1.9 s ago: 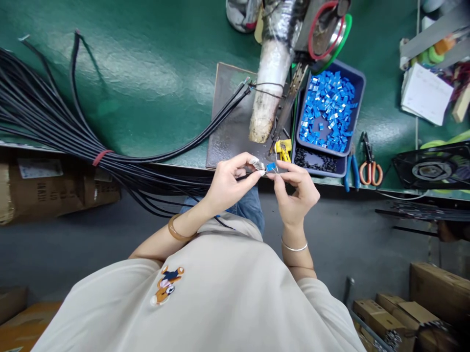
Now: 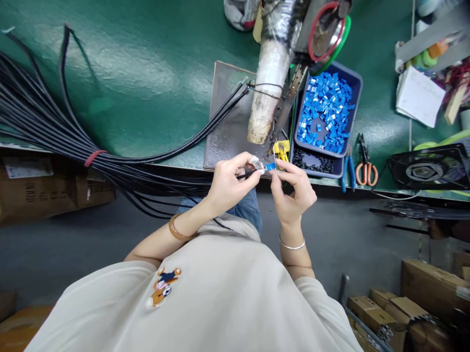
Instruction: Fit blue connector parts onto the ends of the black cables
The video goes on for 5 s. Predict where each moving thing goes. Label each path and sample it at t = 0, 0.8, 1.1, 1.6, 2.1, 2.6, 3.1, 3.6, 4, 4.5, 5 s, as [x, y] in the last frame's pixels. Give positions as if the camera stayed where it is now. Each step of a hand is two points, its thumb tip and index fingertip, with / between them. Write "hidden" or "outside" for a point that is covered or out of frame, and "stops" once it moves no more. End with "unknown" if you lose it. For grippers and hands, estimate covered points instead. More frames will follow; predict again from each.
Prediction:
black cable: [245, 175] [246, 166] [244, 168] [244, 168] [245, 165] [245, 167] [244, 169] [248, 170] [248, 171] [250, 194] [225, 186]
black cable: [227, 104] [227, 104] [227, 104] [227, 104] [227, 104] [227, 104] [227, 104] [227, 104] [227, 104] [227, 104] [212, 96]
blue connector: [270, 166] [273, 157] [270, 160] [270, 159] [272, 158] [270, 159] [270, 160] [273, 155] [270, 158] [267, 193] [251, 184]
piece of solder wire: [275, 160] [267, 163] [267, 163] [267, 162] [266, 162] [267, 161] [268, 161] [270, 160] [280, 167] [293, 175] [342, 170]
left hand: [261, 172]/[258, 171] [259, 164]/[256, 163] [258, 166]/[255, 166] [258, 166]/[255, 165] [259, 164]/[257, 163] [259, 165]/[257, 163] [258, 166]/[257, 171] [258, 160]/[260, 168] [258, 164]/[258, 172] [251, 194]/[261, 195] [211, 114]/[204, 117]
right hand: [272, 176]/[271, 176] [269, 169]/[270, 172] [269, 172]/[270, 176] [269, 171]/[270, 176] [270, 168]/[269, 172] [273, 169]/[270, 171] [271, 168]/[270, 171] [272, 165]/[270, 169] [269, 171]/[268, 175] [309, 165]/[311, 169] [411, 218]/[373, 198]

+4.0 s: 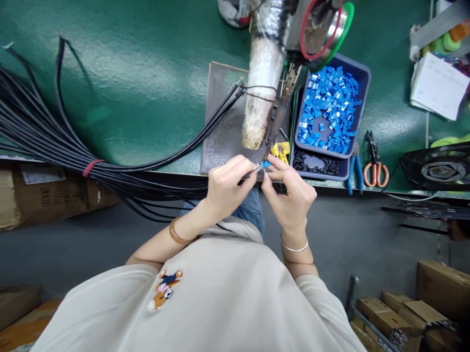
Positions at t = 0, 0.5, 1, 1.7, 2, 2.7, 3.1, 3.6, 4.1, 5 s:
black cable: [245, 176] [248, 198] [222, 191] hidden hidden hidden hidden hidden hidden hidden
black cable: [222, 106] [222, 106] [205, 100] [233, 176] [238, 179] [243, 185] [240, 186] [237, 218] [233, 179] [244, 179]
blue connector: [265, 164] [264, 200] [247, 192] hidden hidden hidden hidden hidden hidden hidden
piece of solder wire: [277, 172] [291, 181] [344, 178] [306, 126] [307, 127] hidden hidden [322, 138] [306, 115] [277, 162]
small black plastic clip: hidden hidden hidden hidden [325, 158] [264, 180] [263, 181] hidden hidden hidden
small black plastic clip: hidden hidden hidden hidden hidden hidden hidden hidden [316, 164] [276, 176]
left hand: [254, 170]/[255, 178] [249, 200]/[259, 201] [205, 119]/[199, 122] [256, 185]/[247, 180] [258, 181]/[253, 186] [265, 188]/[258, 188] [264, 191]/[257, 184] [247, 242]/[252, 245] [255, 182]/[251, 180] [266, 181]/[261, 180]
right hand: [266, 177]/[265, 181] [308, 171]/[310, 175] [422, 239]/[379, 209] [308, 160]/[308, 162] [323, 160]/[323, 162] [266, 177]/[265, 178] [264, 179]/[263, 182] [334, 171]/[327, 170] [317, 167]/[316, 168] [276, 177]/[276, 177]

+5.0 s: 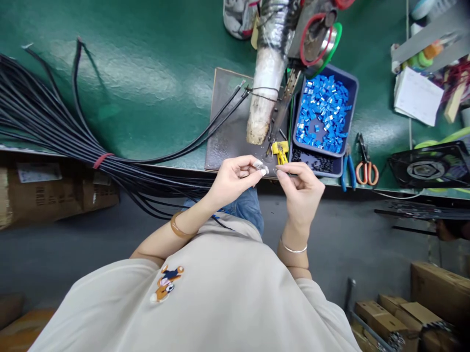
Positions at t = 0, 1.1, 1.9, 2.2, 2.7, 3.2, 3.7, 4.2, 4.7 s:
black cable: [248, 172] [245, 176] [243, 173] [242, 178] [244, 178] [246, 182] [243, 174] [243, 176] [244, 180]
piece of solder wire: [278, 156] hidden hidden hidden hidden hidden [272, 173] stops
small black plastic clip: [277, 169] [274, 172] [262, 175] [262, 174] [264, 173] [265, 175] [261, 173] [264, 176] [263, 185]
left hand: [268, 174]/[264, 173] [261, 180]/[260, 174] [266, 177]/[255, 176] [263, 178]/[257, 178] [263, 178]/[259, 179] [260, 178]/[263, 181] [264, 176]/[258, 178] [263, 179]/[259, 181] [263, 186]/[257, 189]
right hand: [277, 170]/[277, 170] [275, 174]/[274, 170] [265, 176]/[264, 177] [266, 175]/[266, 177] [267, 176]/[266, 177] [267, 175]/[268, 177] [275, 174]/[272, 168] [268, 178]/[265, 172] [266, 186]/[263, 186]

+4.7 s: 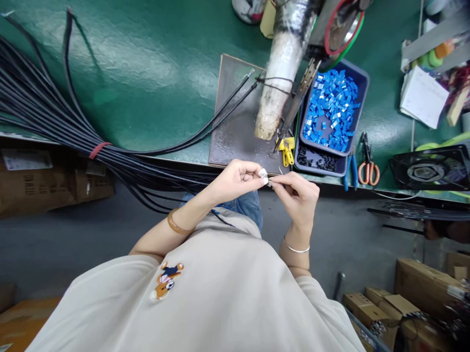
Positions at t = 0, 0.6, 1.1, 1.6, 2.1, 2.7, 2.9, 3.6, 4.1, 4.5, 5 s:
black cable: [250, 177] [248, 187] [248, 169] [246, 162] [253, 162] [253, 158] stops
blue connector: hidden hidden hidden [334, 132] [288, 165] [275, 156] stops
piece of solder wire: [281, 171] [308, 163] [303, 157] [298, 152] [293, 147] [289, 144] [287, 143] [275, 161] stops
left hand: [270, 183]/[263, 187] [268, 203]/[266, 203] [270, 174]/[266, 174] [269, 164]/[261, 164] [277, 169]/[266, 169] [277, 163]/[270, 162] [277, 159]/[270, 159] [277, 157]/[271, 157] [274, 159]/[269, 160] stops
right hand: [271, 183]/[269, 183] [311, 191]/[312, 182] [331, 123]/[333, 126] [341, 124]/[340, 128] [288, 170]/[288, 173] [277, 171]/[276, 175] stops

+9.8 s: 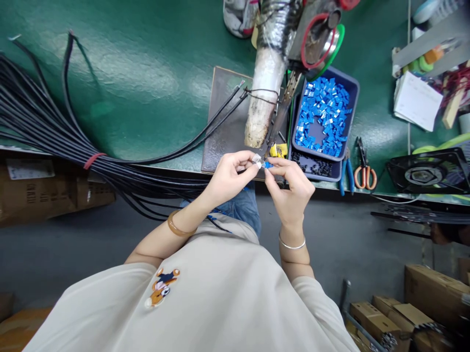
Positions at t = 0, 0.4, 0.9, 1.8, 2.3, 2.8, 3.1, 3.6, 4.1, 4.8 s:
black cable: [245, 167] [244, 167] [244, 171] [237, 184] [245, 183] [243, 179] [240, 178] [244, 179] [244, 174] [245, 166]
blue connector: [267, 164] [266, 164] [267, 168] [260, 181] [271, 176] [263, 175] [265, 172] [264, 175] [266, 170] [267, 162]
piece of solder wire: hidden hidden hidden hidden [279, 153] [278, 160] [278, 163] [278, 159] [277, 160] [267, 167]
left hand: [262, 166]/[261, 170] [261, 167]/[260, 167] [260, 170]/[259, 173] [257, 190]/[250, 192] [261, 181]/[255, 192] [260, 179]/[256, 188] [257, 177]/[253, 187] [255, 179]/[256, 184] [257, 173]/[255, 179] [263, 163]/[258, 169]
right hand: [269, 171]/[266, 175] [268, 172]/[265, 177] [269, 177]/[268, 182] [264, 177]/[268, 181] [274, 181]/[271, 172] [267, 180]/[262, 173] [267, 184]/[264, 185] [268, 174]/[264, 171] [292, 180]/[298, 170] [270, 175]/[269, 175]

